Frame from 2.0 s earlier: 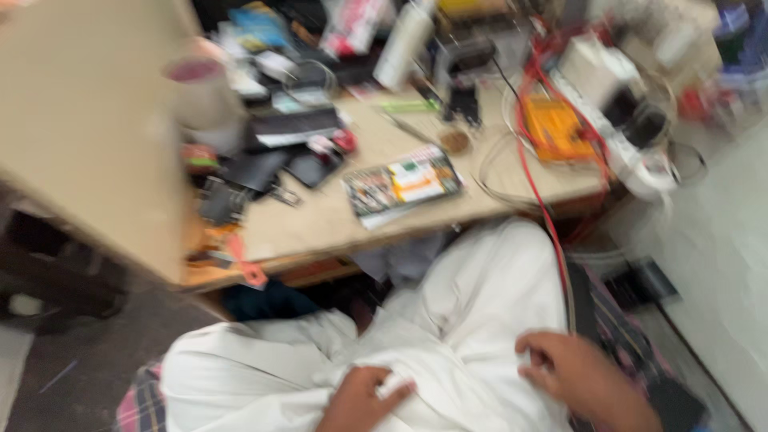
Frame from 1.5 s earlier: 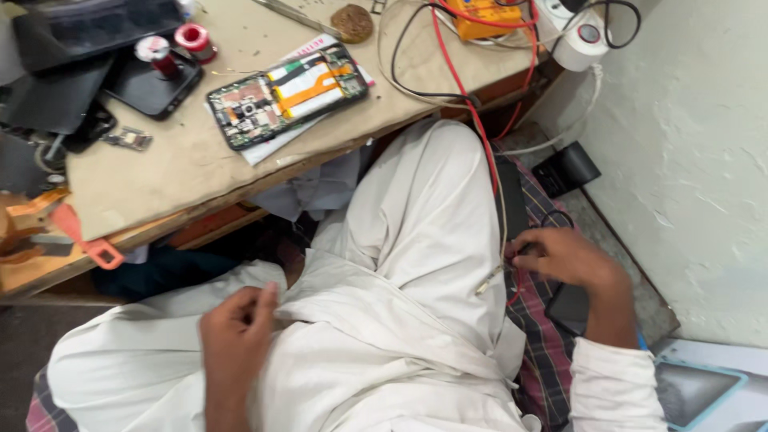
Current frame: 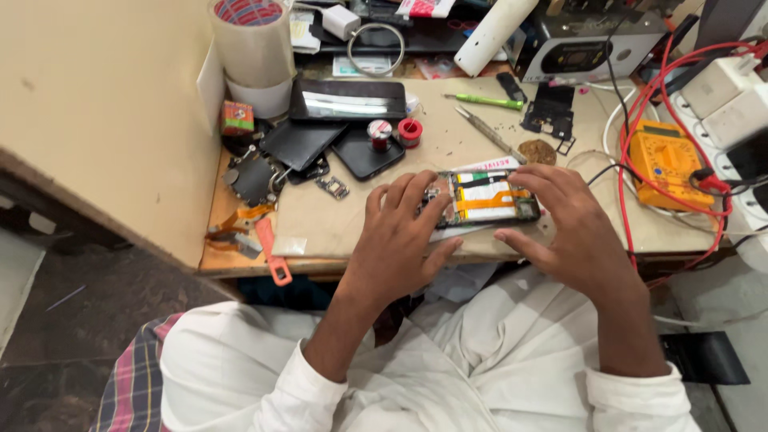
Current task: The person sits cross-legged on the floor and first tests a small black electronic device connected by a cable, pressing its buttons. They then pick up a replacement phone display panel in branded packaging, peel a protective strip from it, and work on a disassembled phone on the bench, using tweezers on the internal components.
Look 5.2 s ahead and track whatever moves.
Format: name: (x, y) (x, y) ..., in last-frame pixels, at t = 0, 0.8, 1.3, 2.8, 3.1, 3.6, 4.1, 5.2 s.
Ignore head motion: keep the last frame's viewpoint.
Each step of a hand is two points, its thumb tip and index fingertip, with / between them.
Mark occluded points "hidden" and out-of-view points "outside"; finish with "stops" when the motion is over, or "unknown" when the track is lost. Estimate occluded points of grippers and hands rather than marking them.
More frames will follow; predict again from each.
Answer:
opened smartphone with ACTIVE-branded screen film: (478, 199) (477, 193) (479, 198) (440, 186) (407, 205) (375, 227) (384, 226) (370, 230)
left hand: (460, 242)/(448, 195) (463, 235)/(441, 178) (456, 241)/(441, 184) (402, 216)/(360, 163) (414, 231)/(413, 199) (382, 229)/(391, 212) (393, 230)/(399, 216) (320, 226)/(372, 204)
right hand: (499, 237)/(513, 181) (483, 236)/(510, 172) (485, 239)/(504, 183) (471, 206)/(472, 183) (431, 230)/(424, 214) (393, 251)/(422, 210) (407, 247)/(430, 206) (409, 299)/(420, 211)

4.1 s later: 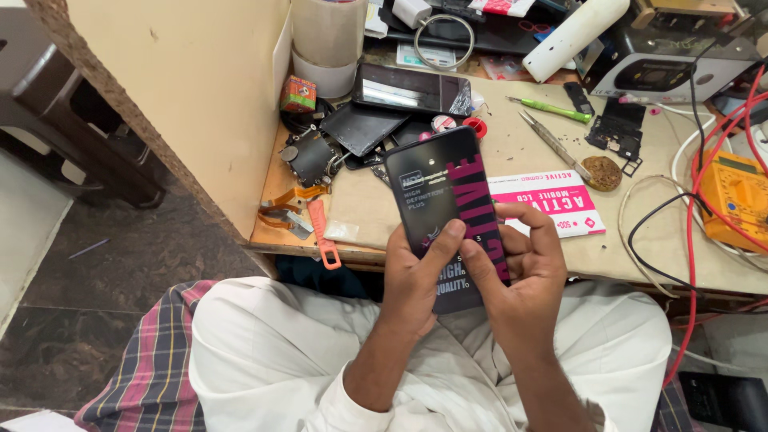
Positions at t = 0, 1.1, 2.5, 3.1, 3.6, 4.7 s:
opened smartphone with ACTIVE-branded screen film: (448, 220) (434, 222) (434, 227) (436, 228) (436, 227) (455, 242)
left hand: (453, 225)/(457, 212) (378, 211)/(431, 196) (379, 216)/(434, 205) (383, 218)/(438, 208) (382, 216)/(437, 206) (402, 227)/(453, 215)
right hand: (465, 244)/(495, 207) (460, 297)/(481, 209) (486, 309)/(481, 215) (474, 290)/(485, 216) (473, 289)/(485, 216) (473, 238)/(475, 181)

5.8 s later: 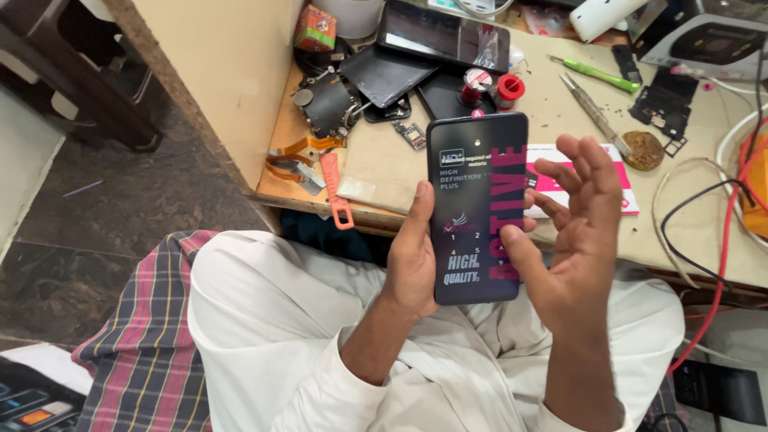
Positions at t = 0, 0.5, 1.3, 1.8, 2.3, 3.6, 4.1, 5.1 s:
left hand: (418, 180)/(505, 178) (418, 180)/(504, 189) (421, 185)/(509, 196) (426, 190)/(511, 195) (425, 184)/(509, 192) (423, 188)/(506, 188) stops
right hand: (501, 238)/(579, 153) (476, 285)/(546, 188) (477, 294)/(549, 196) (472, 280)/(551, 197) (470, 293)/(556, 218) (451, 304)/(482, 246) (463, 305)/(495, 254) (499, 311)/(512, 270)

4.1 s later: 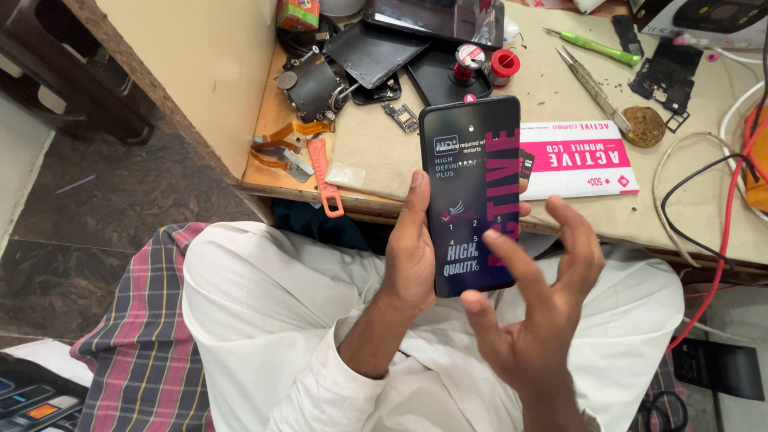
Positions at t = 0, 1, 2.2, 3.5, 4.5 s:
right hand: (456, 288)/(488, 235) (492, 293)/(506, 251) (464, 297)/(470, 246) (452, 303)/(478, 233) (455, 328)/(474, 270)

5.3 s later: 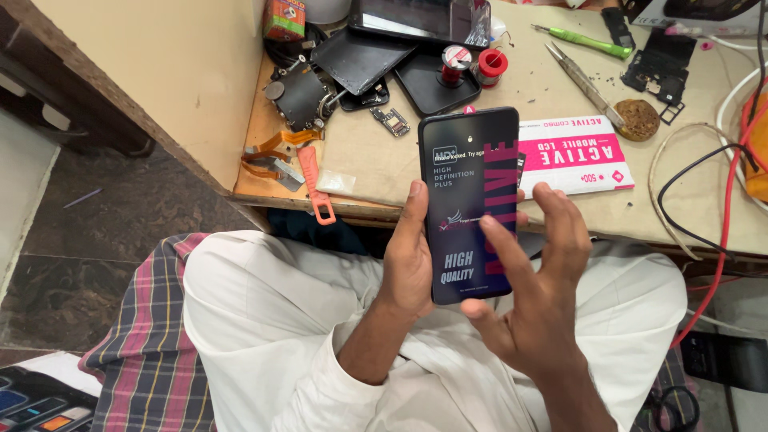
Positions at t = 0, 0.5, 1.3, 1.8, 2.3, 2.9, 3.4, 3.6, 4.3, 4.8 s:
opened smartphone with ACTIVE-branded screen film: (469, 205) (471, 206) (460, 205) (473, 199) (515, 166) (494, 189) (491, 196) (500, 191) (553, 151) (556, 155)
left hand: (413, 181)/(495, 174) (412, 180)/(497, 172) (404, 175)/(488, 166) (481, 197)/(496, 165) (487, 181)/(492, 130) (458, 125)/(478, 112) (482, 178)/(476, 110) (469, 182)/(456, 107) (499, 206)/(479, 112) (508, 202)/(492, 108)
right hand: (461, 300)/(487, 221) (487, 332)/(488, 274) (479, 291)/(511, 221) (476, 241)/(475, 206) (517, 206)/(508, 171) (504, 239)/(491, 206) (504, 246)/(490, 214) (513, 244)/(504, 215) (612, 170)/(593, 133) (614, 182)/(580, 135)

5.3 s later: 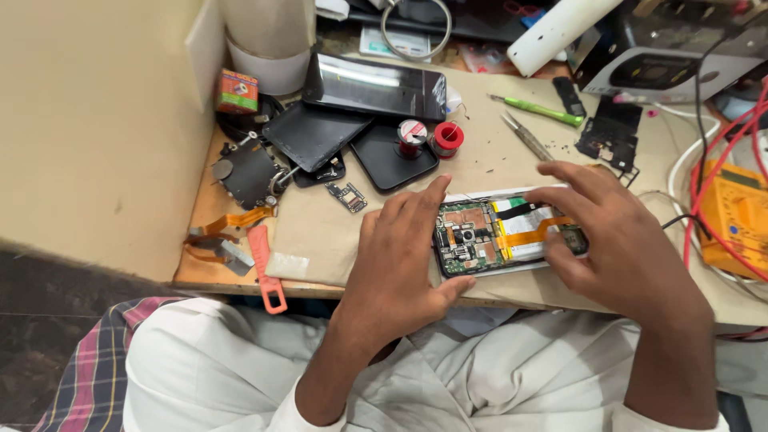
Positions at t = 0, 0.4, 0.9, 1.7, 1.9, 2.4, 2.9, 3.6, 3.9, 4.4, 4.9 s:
opened smartphone with ACTIVE-branded screen film: (509, 232) (490, 224) (489, 221) (486, 215) (485, 214) (486, 216) (486, 217) (484, 215) (476, 222) (483, 217) (477, 215)
left hand: (470, 291)/(440, 175) (449, 205)/(445, 179) (445, 190)/(439, 187) (440, 190)/(438, 177) (442, 188)/(436, 167) (442, 193)/(435, 184) (441, 192)/(435, 181) (442, 191)/(435, 179) (442, 189)/(434, 183) (440, 190)/(433, 173) (461, 254)/(423, 167)
right hand: (552, 245)/(530, 200) (487, 202)/(480, 187) (489, 203)/(483, 187) (485, 211)/(468, 187) (481, 211)/(468, 187) (482, 213)/(466, 192) (484, 219)/(464, 193) (483, 216)/(461, 195) (480, 219)/(459, 196) (498, 215)/(475, 191) (474, 208)/(459, 185)

